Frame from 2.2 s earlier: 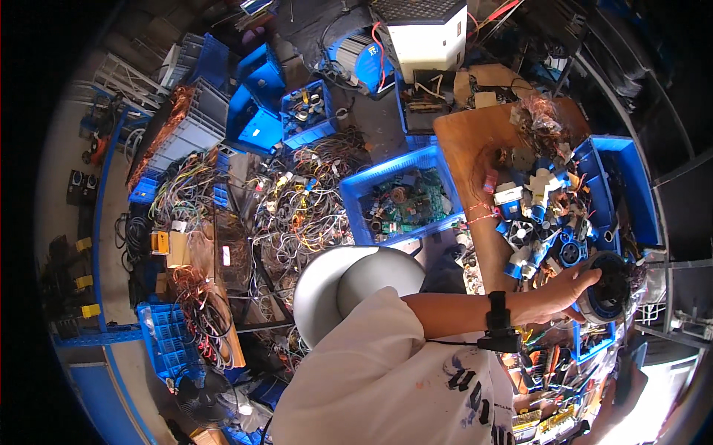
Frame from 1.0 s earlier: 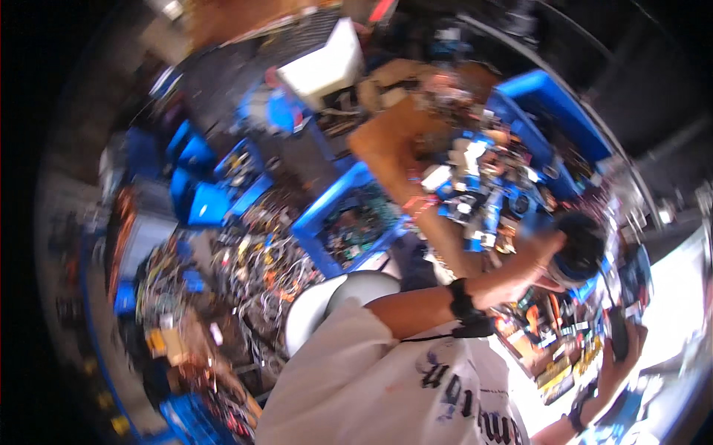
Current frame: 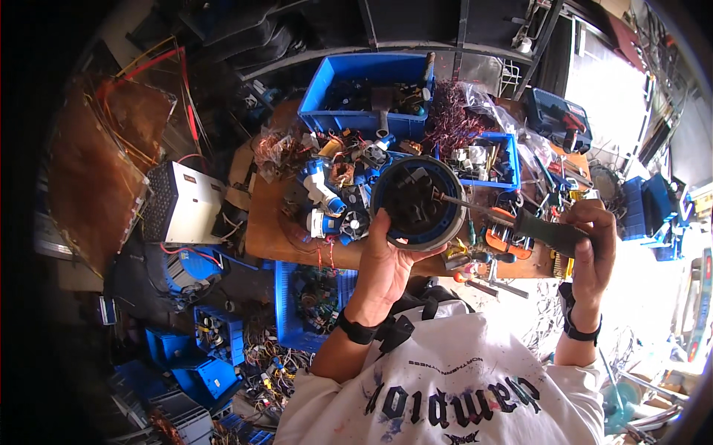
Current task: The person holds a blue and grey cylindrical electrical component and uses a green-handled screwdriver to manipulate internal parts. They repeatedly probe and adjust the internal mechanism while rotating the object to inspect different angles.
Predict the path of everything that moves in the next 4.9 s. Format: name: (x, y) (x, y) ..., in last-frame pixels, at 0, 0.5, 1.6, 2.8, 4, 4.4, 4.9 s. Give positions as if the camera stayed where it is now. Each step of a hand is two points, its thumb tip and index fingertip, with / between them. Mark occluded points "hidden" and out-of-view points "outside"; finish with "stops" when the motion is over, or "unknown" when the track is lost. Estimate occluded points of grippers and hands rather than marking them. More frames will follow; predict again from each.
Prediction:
blue and grey cylindrical industrial plug: (418, 202) (427, 200) (398, 179) (382, 170) (378, 173) stops
green-handled screwdriver: (527, 224) (537, 212) (506, 208) (479, 214) (467, 209) stops
left hand: (381, 206)/(414, 192) (388, 204)/(423, 191) (359, 175)/(400, 174) (348, 158)/(388, 165) (343, 162)/(382, 167) stops
right hand: (571, 246)/(579, 214) (588, 239)/(593, 196) (554, 251)/(581, 204) (533, 255)/(563, 228) (516, 246)/(552, 211) (514, 237)/(525, 220) (508, 245)/(550, 226)

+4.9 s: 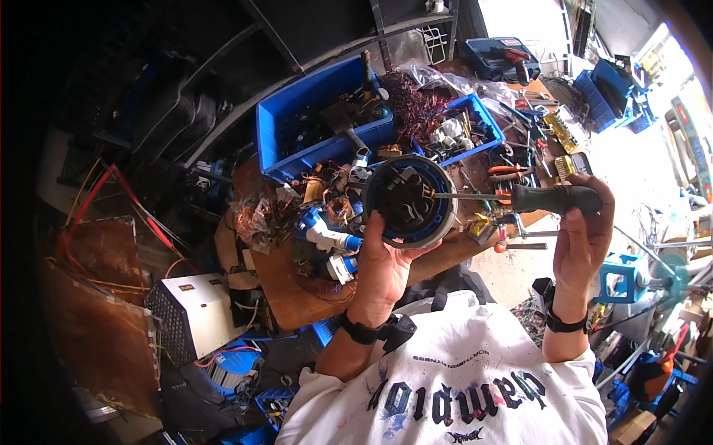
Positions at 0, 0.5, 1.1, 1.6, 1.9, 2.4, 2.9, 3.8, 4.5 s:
blue and grey cylindrical industrial plug: (409, 201) (407, 198) (398, 194) (399, 195) (402, 198) (409, 199) (435, 203) (449, 207) (436, 202)
green-handled screwdriver: (521, 198) (518, 196) (506, 200) (503, 208) (507, 213) (519, 211) (493, 168) (500, 182) (527, 165)
left hand: (374, 210)/(406, 191) (369, 207)/(403, 190) (357, 204)/(395, 188) (358, 205)/(394, 187) (362, 207)/(397, 189) (368, 205)/(404, 189) (390, 206)/(420, 191) (406, 208)/(440, 195) (394, 206)/(422, 190)
right hand: (572, 213)/(592, 178) (585, 211)/(585, 173) (542, 224)/(557, 184) (528, 234)/(533, 200) (530, 236)/(533, 207) (539, 232)/(546, 206) (483, 211)/(492, 193) (488, 212)/(497, 194) (503, 195)/(507, 181)

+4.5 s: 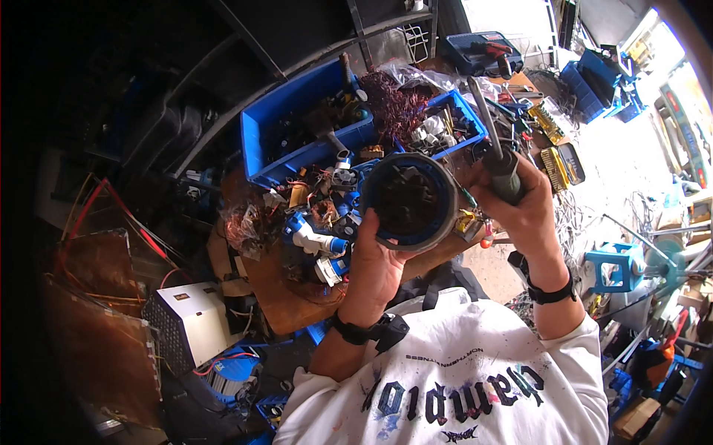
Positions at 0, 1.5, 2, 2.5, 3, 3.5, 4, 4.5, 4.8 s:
blue and grey cylindrical industrial plug: (409, 201) (382, 199) (387, 198) (390, 197) (375, 189) (331, 186) (338, 190) (346, 193) (348, 199)
green-handled screwdriver: (499, 158) (442, 165) (434, 178) (446, 188) (464, 160) (464, 209) (464, 211) (466, 214) (468, 221)
left hand: (366, 207)/(396, 190) (345, 210)/(373, 191) (352, 208)/(377, 186) (351, 208)/(377, 187) (334, 203)/(357, 178) (289, 207)/(309, 178) unknown
right hand: (475, 190)/(479, 176) (422, 199)/(428, 179) (430, 196)/(435, 182) (436, 202)/(440, 186) (455, 201)/(465, 174) (480, 237)/(482, 207) (483, 236)/(485, 209) (487, 239)/(488, 211) (493, 249)/(493, 219)

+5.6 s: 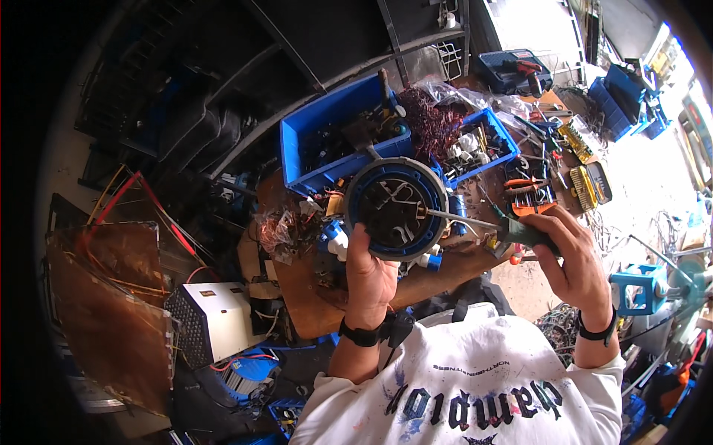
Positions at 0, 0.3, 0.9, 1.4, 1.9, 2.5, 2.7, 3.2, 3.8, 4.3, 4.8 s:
green-handled screwdriver: (506, 229) (509, 228) (507, 229) (507, 224) (509, 227) (513, 227) (511, 231) (513, 231) (514, 230) (518, 222) (518, 199)
right hand: (531, 256)/(532, 223) (531, 247)/(536, 217) (535, 252)/(535, 219) (536, 253)/(534, 216) (534, 253)/(530, 219) (534, 251)/(537, 217) (533, 260)/(534, 224) (531, 254)/(535, 224) (533, 247)/(537, 218) (529, 244)/(539, 215) (524, 221)/(529, 208)

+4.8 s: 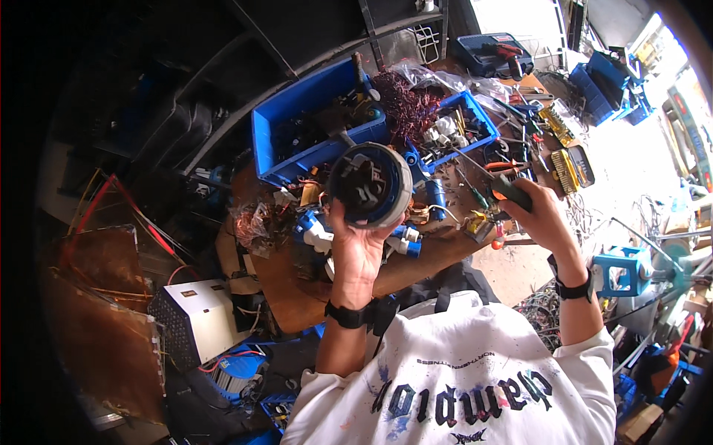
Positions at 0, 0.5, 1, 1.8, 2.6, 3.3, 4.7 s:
blue and grey cylindrical industrial plug: (371, 186) (415, 180) (433, 174) (414, 181) (417, 175) (418, 173) (414, 170)
green-handled screwdriver: (499, 184) (505, 161) (435, 161) (436, 154) (445, 142) (456, 142) (454, 152)
left hand: (336, 198)/(366, 177) (386, 181)/(408, 173) (412, 179)/(415, 163) (359, 187)/(403, 156) (361, 201)/(414, 159) (365, 196)/(411, 157) (377, 188)/(393, 160)
right hand: (506, 207)/(511, 193) (500, 191)/(504, 175) (446, 195)/(449, 138) (431, 197)/(437, 144) (431, 189)/(439, 139) (435, 191)/(447, 138) (430, 221)/(470, 126)

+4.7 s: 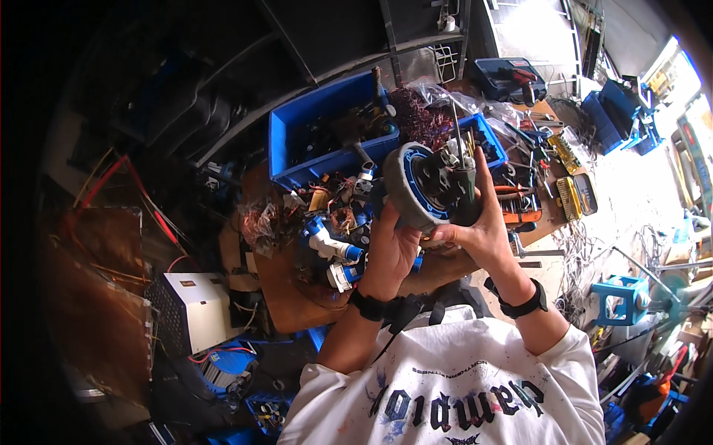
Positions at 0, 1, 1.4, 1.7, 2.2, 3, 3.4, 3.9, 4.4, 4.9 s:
blue and grey cylindrical industrial plug: (423, 186) (452, 197) (441, 208) (433, 209) (446, 209) (439, 210) (439, 210) (471, 198) (485, 198) (503, 207)
green-handled screwdriver: (462, 172) (523, 202) (517, 221) (511, 222) (524, 217) (494, 189) (501, 186) (528, 169) (496, 134) (518, 135)
left hand: (388, 200)/(405, 175) (398, 199)/(428, 171) (391, 217)/(426, 191) (391, 219)/(423, 195) (383, 231)/(424, 185) (378, 209)/(415, 180) (388, 204)/(410, 178) (468, 243)/(415, 176) (500, 244)/(445, 174) (496, 272)/(458, 198)
right hand: (435, 235)/(479, 150) (466, 256)/(509, 174) (448, 288)/(521, 183) (445, 289)/(518, 184) (468, 287)/(519, 180) (461, 246)/(479, 183) (465, 238)/(483, 181) (523, 195)/(502, 172) (522, 192)/(483, 176) (537, 218)/(485, 183)

